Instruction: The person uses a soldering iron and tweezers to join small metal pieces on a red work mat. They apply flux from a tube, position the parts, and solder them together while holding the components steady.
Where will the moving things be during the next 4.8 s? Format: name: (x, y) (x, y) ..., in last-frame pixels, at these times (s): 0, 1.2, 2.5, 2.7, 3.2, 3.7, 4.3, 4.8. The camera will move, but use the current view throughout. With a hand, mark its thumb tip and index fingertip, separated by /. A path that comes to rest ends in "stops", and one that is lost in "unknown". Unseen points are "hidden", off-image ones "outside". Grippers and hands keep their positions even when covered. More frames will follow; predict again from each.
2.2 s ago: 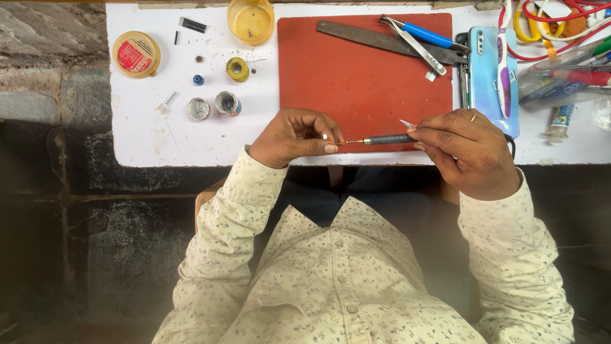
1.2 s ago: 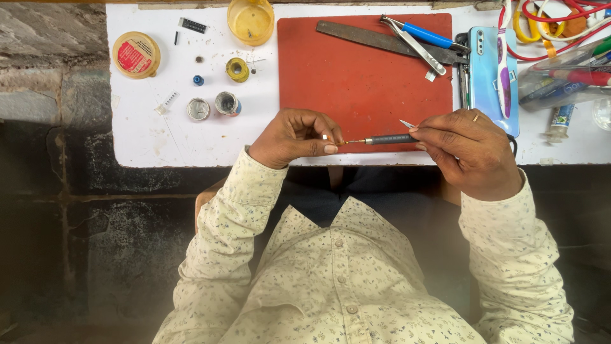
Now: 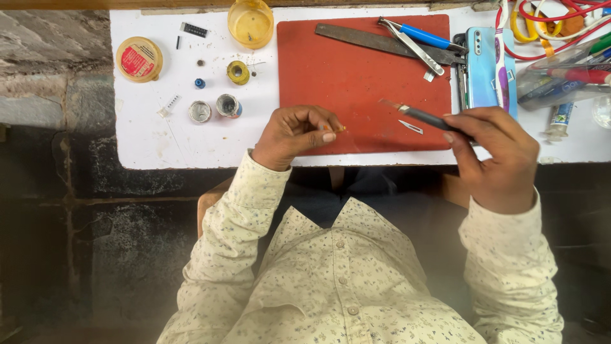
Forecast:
soldering iron with dark grey handle: (428, 118) (277, 81) (263, 81) (263, 79) (266, 79) (268, 79) stops
small copper-coloured flex component: (341, 129) (233, 52) (235, 53) (236, 52) (238, 53) stops
left hand: (331, 138)/(324, 136) (232, 63)/(224, 60) (234, 65)/(226, 62) (235, 63)/(227, 61) (237, 64)/(229, 61) stops
right hand: (447, 132)/(449, 118) (282, 106)/(285, 79) (271, 106)/(273, 79) (271, 104)/(273, 77) (274, 105)/(275, 78) (276, 105)/(277, 78) stops

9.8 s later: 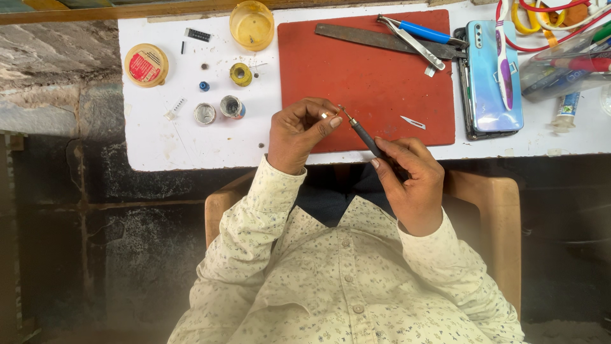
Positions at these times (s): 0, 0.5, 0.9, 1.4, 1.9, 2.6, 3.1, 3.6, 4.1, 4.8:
soldering iron with dark grey handle: (368, 139) (364, 136) (365, 136) (351, 130) (283, 95) (137, 52) (55, 57) (301, 111) (309, 123) (302, 131)
small copper-coloured flex component: (338, 112) (334, 109) (334, 109) (319, 100) (214, 60) (45, 29) outside hidden hidden (203, 97)
left hand: (335, 122)/(330, 118) (333, 120)/(326, 118) (332, 119)/(327, 118) (316, 112)/(311, 110) (227, 81)/(218, 80) (83, 44)/(70, 47) (20, 68)/(11, 72) (251, 95)/(247, 99) (227, 98)/(225, 100) (241, 134)/(241, 133)
right hand: (374, 162)/(378, 138) (371, 159)/(375, 136) (371, 159)/(375, 136) (359, 153)/(362, 129) (291, 120)/(293, 95) (139, 83)/(146, 61) (39, 72)/(44, 60) (290, 109)/(289, 107) (303, 123)/(302, 121) (298, 137)/(298, 131)

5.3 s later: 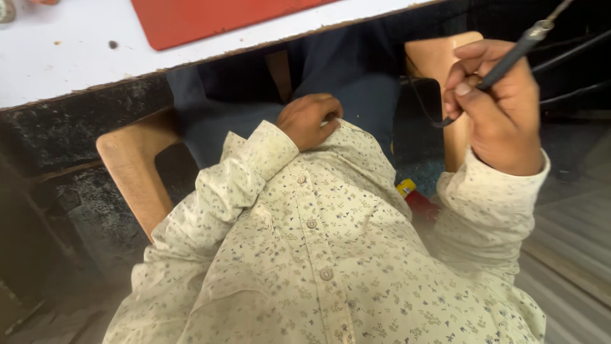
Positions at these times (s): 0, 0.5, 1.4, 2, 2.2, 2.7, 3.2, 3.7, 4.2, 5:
soldering iron with dark grey handle: (506, 63) (515, 38) outside outside outside outside outside outside outside outside
left hand: (337, 124)/(334, 118) (361, 99)/(366, 98) (334, 114)/(331, 109) outside outside outside outside outside outside outside
right hand: (462, 86)/(464, 61) (475, 64)/(480, 9) outside outside outside outside outside outside outside outside

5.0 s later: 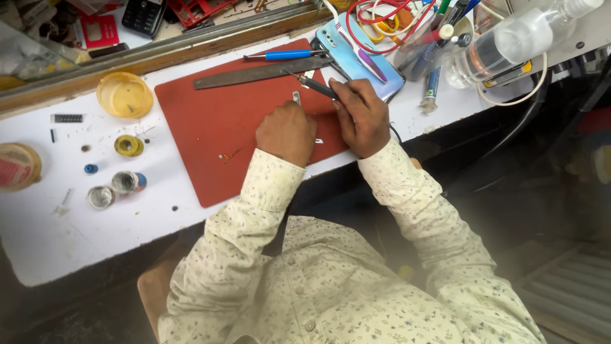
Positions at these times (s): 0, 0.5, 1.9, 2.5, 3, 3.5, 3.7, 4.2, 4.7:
soldering iron with dark grey handle: (321, 89) (313, 105) (313, 144) (299, 149) (307, 134) (291, 148) (291, 150) (303, 143) (303, 148)
silver metal tweezers: (297, 101) (287, 120) (270, 125) (270, 125) (270, 125) (270, 125) (270, 125) (282, 144) (274, 146)
left hand: (309, 106)/(297, 112) (279, 97)/(271, 105) (316, 155)/(316, 146) (288, 156)/(292, 147) (301, 137)/(299, 133) (304, 168)/(306, 155) (271, 188)/(265, 184) (286, 112)/(264, 102) (272, 114)/(255, 115)
right hand: (336, 99)/(331, 78) (328, 108)/(320, 89) (331, 149)/(325, 139) (429, 151)/(424, 149) unknown

